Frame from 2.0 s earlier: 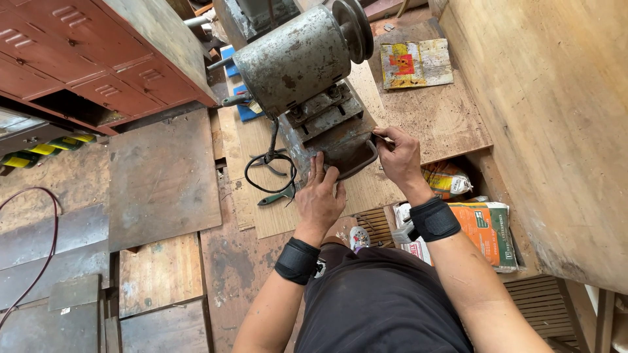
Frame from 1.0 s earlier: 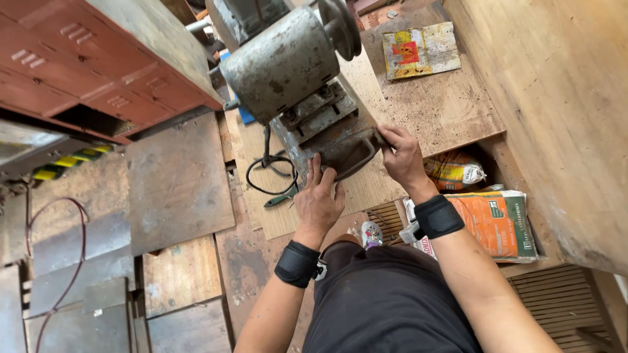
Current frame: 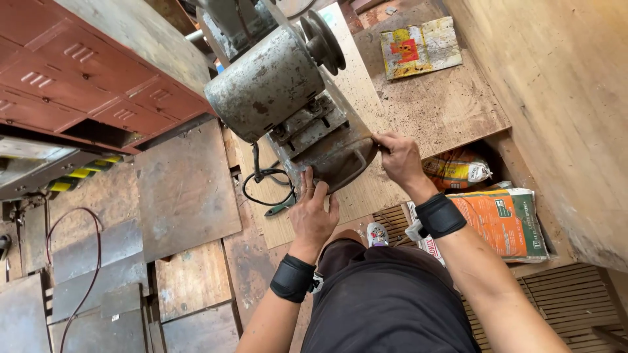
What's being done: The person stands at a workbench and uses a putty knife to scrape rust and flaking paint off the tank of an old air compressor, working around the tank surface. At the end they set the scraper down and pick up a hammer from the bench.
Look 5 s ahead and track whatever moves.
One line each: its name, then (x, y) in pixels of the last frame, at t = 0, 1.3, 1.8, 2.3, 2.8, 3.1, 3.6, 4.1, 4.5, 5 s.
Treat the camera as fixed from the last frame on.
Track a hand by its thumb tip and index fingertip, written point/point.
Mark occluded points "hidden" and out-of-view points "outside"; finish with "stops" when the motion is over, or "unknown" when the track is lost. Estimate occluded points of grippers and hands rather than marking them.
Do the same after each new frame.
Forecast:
small dark piece of sandpaper: (379, 143) (362, 149) (366, 144) (372, 138) (376, 137) (371, 141) stops
right hand: (382, 143)/(375, 138) (364, 157)/(360, 141) (366, 149)/(365, 135) (374, 139)/(370, 129) (378, 143)/(371, 141) (370, 148)/(369, 134) (379, 144)/(372, 138) (376, 140)/(371, 134) (370, 140)/(367, 134) (369, 141)/(368, 137)

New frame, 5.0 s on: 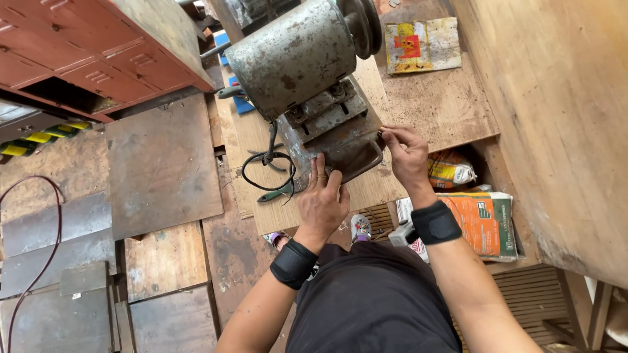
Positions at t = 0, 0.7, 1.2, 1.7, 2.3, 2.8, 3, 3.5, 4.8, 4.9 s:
small dark piece of sandpaper: (382, 134) (393, 131) (391, 131) (395, 125) (356, 135) (412, 134) (378, 161) (317, 211) hidden hidden
left hand: (339, 185)/(337, 179) (342, 185)/(339, 177) (342, 186)/(339, 177) (341, 184)/(339, 179) (343, 185)/(341, 174) (340, 193)/(348, 175) (347, 192)/(355, 173) (353, 191)/(365, 171) (343, 197)/(347, 180) (319, 198)/(318, 191)
right hand: (383, 134)/(381, 129) (389, 128)/(388, 129) (385, 128)/(384, 129) (381, 121)/(381, 120) (346, 140)/(356, 132) (399, 129)/(402, 131) (408, 173)/(409, 173) (315, 210)/(315, 204) (365, 167)/(374, 176) (372, 168)/(378, 175)

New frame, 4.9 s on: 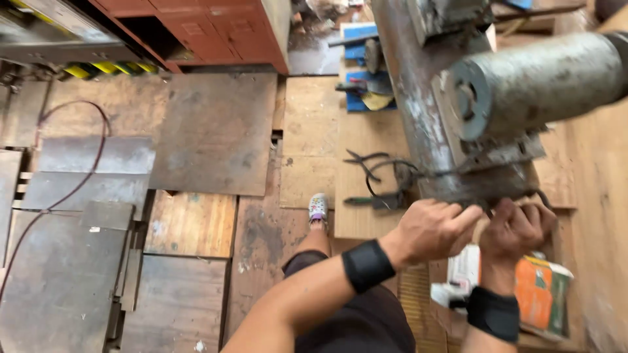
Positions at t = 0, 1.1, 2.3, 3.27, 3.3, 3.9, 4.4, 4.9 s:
green-handled putty knife: (363, 86) (364, 106) (471, 176) (512, 191) (513, 191) (531, 190) (529, 184) (527, 179)
left hand: (472, 224)/(474, 216) (346, 119)/(347, 109) (469, 199)/(469, 176) (468, 204)/(462, 194) (469, 204)/(457, 199) (460, 202)/(451, 204) (462, 192)/(452, 194) (462, 194)/(454, 197)
right hand: (510, 201)/(502, 208) (509, 227)/(501, 235) (463, 185)/(519, 173) (503, 180)/(502, 170) (503, 179)/(501, 170) (520, 172)/(502, 170) (519, 172)/(503, 166) (520, 170)/(503, 165)

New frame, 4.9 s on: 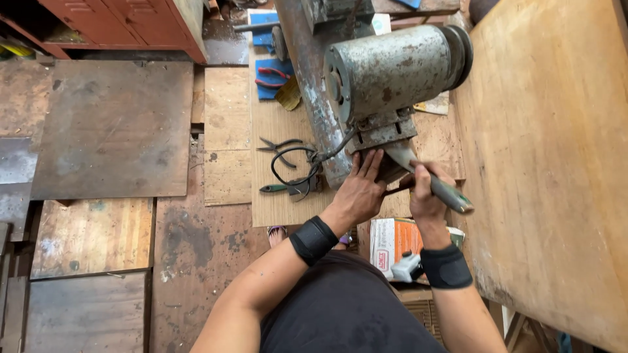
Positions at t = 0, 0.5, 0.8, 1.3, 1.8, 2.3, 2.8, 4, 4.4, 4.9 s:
green-handled putty knife: (428, 176) (430, 174) (440, 176) (442, 170) (431, 173) (412, 186) (410, 187) (418, 176) (429, 178) (422, 173)
left hand: (380, 191)/(373, 194) (377, 193)/(372, 196) (378, 191)/(375, 193) (378, 191)/(375, 193) (376, 189)/(374, 192) (371, 203)/(379, 184) (370, 203)/(382, 183) (371, 200)/(383, 186) (371, 199)/(382, 186) (367, 201)/(378, 190)
right hand: (422, 168)/(410, 164) (424, 161)/(412, 159) (431, 162)/(419, 165) (428, 154)/(417, 157) (418, 156)/(413, 162) (390, 176)/(396, 166) (395, 174)/(397, 166) (403, 160)/(402, 154) (411, 164)/(408, 160) (409, 161)/(407, 154)

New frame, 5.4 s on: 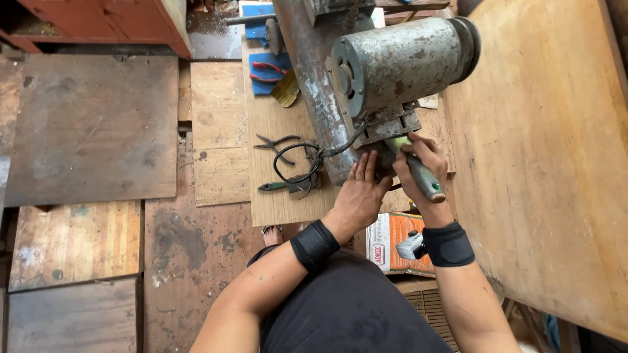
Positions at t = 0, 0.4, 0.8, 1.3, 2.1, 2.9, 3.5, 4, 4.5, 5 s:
green-handled putty knife: (416, 168) (425, 180) (419, 173) (422, 169) (426, 166) (423, 165) (424, 171) (426, 174) (436, 169) (442, 163)
right hand: (402, 159)/(406, 151) (411, 166)/(412, 159) (405, 163)/(410, 156) (407, 162)/(412, 154) (412, 160)/(418, 152) (410, 160)/(416, 154) (409, 165)/(414, 156) (409, 165)/(414, 158) (419, 158)/(420, 152) (423, 160)/(420, 154)

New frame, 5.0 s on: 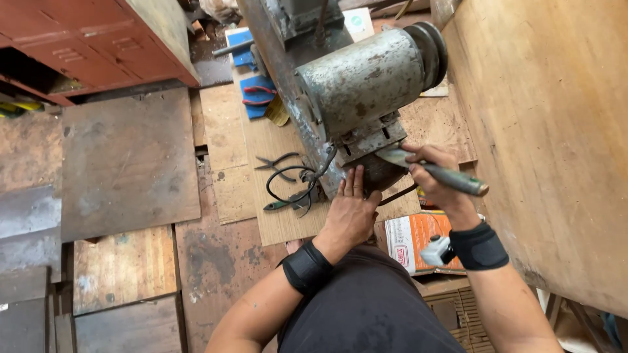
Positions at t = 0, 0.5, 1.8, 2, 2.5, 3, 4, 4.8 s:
green-handled putty knife: (432, 171) (431, 169) (415, 209) (412, 209) (414, 199) (404, 194) (410, 192) (411, 184)
left hand: (370, 207)/(373, 197) (367, 204)/(372, 197) (371, 207)/(379, 188) (373, 211)/(374, 185) (375, 213)/(378, 187) (375, 203)/(378, 179) stops
right hand: (411, 170)/(408, 163) (410, 166)/(408, 165) (397, 203)/(402, 192) (397, 205)/(402, 193) (395, 192)/(398, 183) (387, 191)/(392, 184) (389, 187)/(392, 179) (390, 178)/(392, 174)

